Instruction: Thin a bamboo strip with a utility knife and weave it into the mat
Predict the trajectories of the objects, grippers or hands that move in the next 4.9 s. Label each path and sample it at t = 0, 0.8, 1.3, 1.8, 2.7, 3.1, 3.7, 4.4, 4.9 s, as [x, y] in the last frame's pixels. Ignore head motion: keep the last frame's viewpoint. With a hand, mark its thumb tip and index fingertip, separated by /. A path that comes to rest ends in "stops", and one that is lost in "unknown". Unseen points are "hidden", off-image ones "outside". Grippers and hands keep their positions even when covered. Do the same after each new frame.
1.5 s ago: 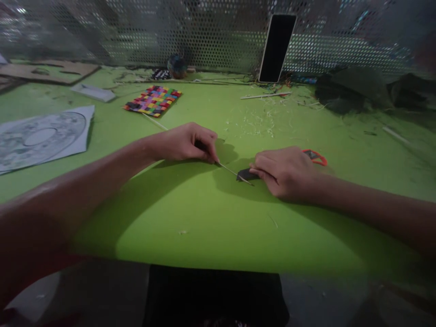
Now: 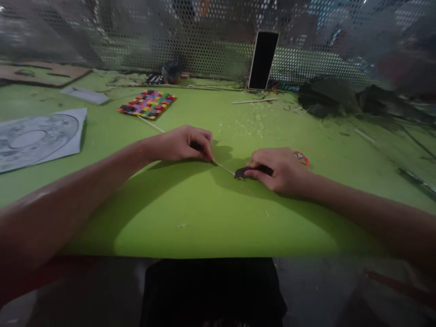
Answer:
orange and black utility knife: [270, 168] [264, 166] [269, 165] [273, 166] [273, 164] [276, 160] [270, 147] [261, 161] [266, 163]
long thin bamboo strip: [192, 149] [193, 149] [191, 148] [193, 149] [192, 148] [190, 147] [192, 145] [198, 145] [201, 145]
left hand: [213, 161]/[212, 162] [213, 161]/[212, 162] [213, 161]/[212, 162] [214, 162]/[211, 162] [213, 160]/[211, 162] [212, 159]/[212, 161] [213, 155]/[216, 159] [216, 153]/[222, 162] [217, 154]/[217, 164]
right hand: [245, 172]/[253, 173] [239, 170]/[239, 169] [240, 171]/[246, 176] [243, 171]/[248, 177] [271, 146]/[262, 138] [283, 165]/[281, 159] [264, 152]/[258, 147] [246, 165]/[231, 163] [251, 166]/[232, 164]

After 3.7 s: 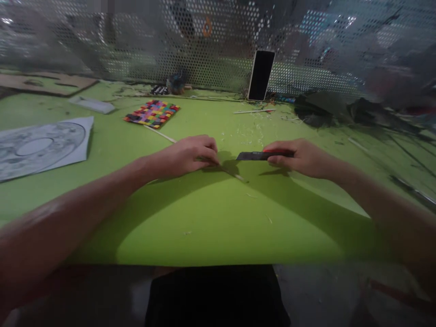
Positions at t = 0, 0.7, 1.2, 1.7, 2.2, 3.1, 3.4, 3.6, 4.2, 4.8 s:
orange and black utility knife: [270, 155] [262, 168] [267, 170] [271, 175] [271, 173] [272, 174] [271, 175] [271, 175] [273, 169] [267, 163]
long thin bamboo strip: [196, 153] [202, 153] stops
right hand: [265, 160]/[259, 155] [248, 172]/[233, 170] [253, 173]/[235, 171] [259, 173]/[238, 172] [262, 171]/[238, 168] [266, 173]/[240, 168] [264, 175]/[241, 169] [265, 175]/[243, 169] [263, 168]/[244, 161] [254, 168]/[236, 167]

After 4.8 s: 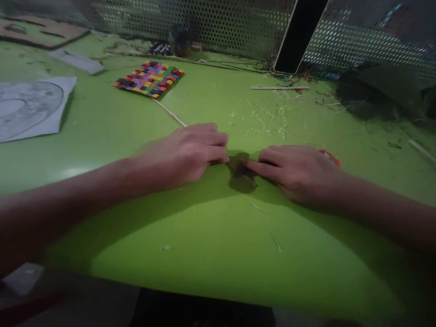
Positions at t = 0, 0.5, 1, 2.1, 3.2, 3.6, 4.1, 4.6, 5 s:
orange and black utility knife: [287, 165] [289, 169] [290, 171] [296, 173] [285, 174] [290, 176] [304, 185] [287, 176] [296, 179]
right hand: [268, 169]/[244, 164] [271, 170]/[244, 163] [271, 167]/[248, 161] [274, 177]/[260, 175] [267, 175]/[250, 179] [268, 178]/[255, 180] [277, 183]/[268, 189] [262, 176]/[258, 179] [275, 177]/[261, 181]

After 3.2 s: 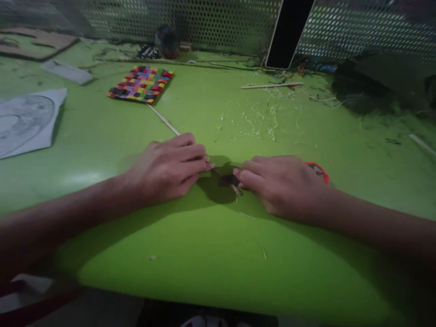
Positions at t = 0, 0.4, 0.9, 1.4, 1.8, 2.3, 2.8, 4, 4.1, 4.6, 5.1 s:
orange and black utility knife: [275, 177] [280, 179] [294, 187] [277, 179] [286, 182] [292, 184] [286, 184] [306, 148] [315, 143] [338, 150] [386, 165]
long thin bamboo strip: [195, 150] [195, 149] [194, 149] [194, 151] [195, 151] [194, 151] [195, 152] [165, 149] [163, 150] [143, 119] [153, 122]
left hand: [203, 166]/[209, 169] [201, 165]/[210, 168] [201, 163]/[211, 168] [201, 162]/[209, 167] [201, 161]/[211, 167] [201, 163]/[210, 167] [201, 161]/[210, 166] [200, 180]/[208, 182] [198, 180]/[203, 184] [187, 138]/[189, 140] [188, 139]/[192, 140]
right hand: [257, 179]/[241, 182] [258, 181]/[245, 184] [266, 187]/[258, 193] [252, 179]/[249, 182] [264, 180]/[251, 184] [267, 186]/[258, 192] [254, 181]/[255, 181] [278, 136]/[274, 135] [294, 130]/[287, 129] [315, 137]/[308, 118] [233, 113]/[232, 95]

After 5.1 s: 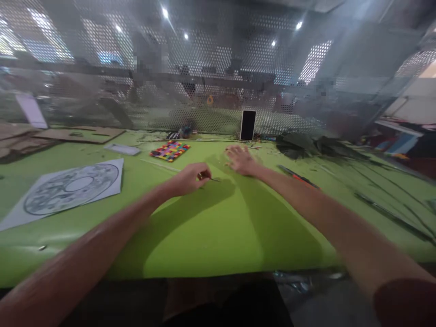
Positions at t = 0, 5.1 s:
long thin bamboo strip: [188, 173] [174, 208]
left hand: [208, 179]/[209, 180] [244, 311]/[244, 220]
right hand: [227, 164]/[224, 155] [242, 263]/[211, 192]

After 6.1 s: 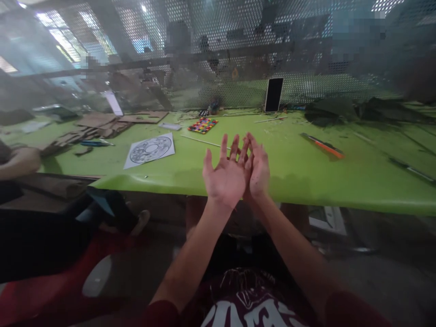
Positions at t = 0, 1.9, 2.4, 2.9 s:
left hand: [211, 146]/[229, 131] [180, 167]/[202, 131] [197, 162]/[219, 134] [203, 176]/[218, 154]
right hand: [261, 143]/[248, 133] [201, 201]/[205, 143] [212, 194]/[216, 138] [188, 210]/[185, 156]

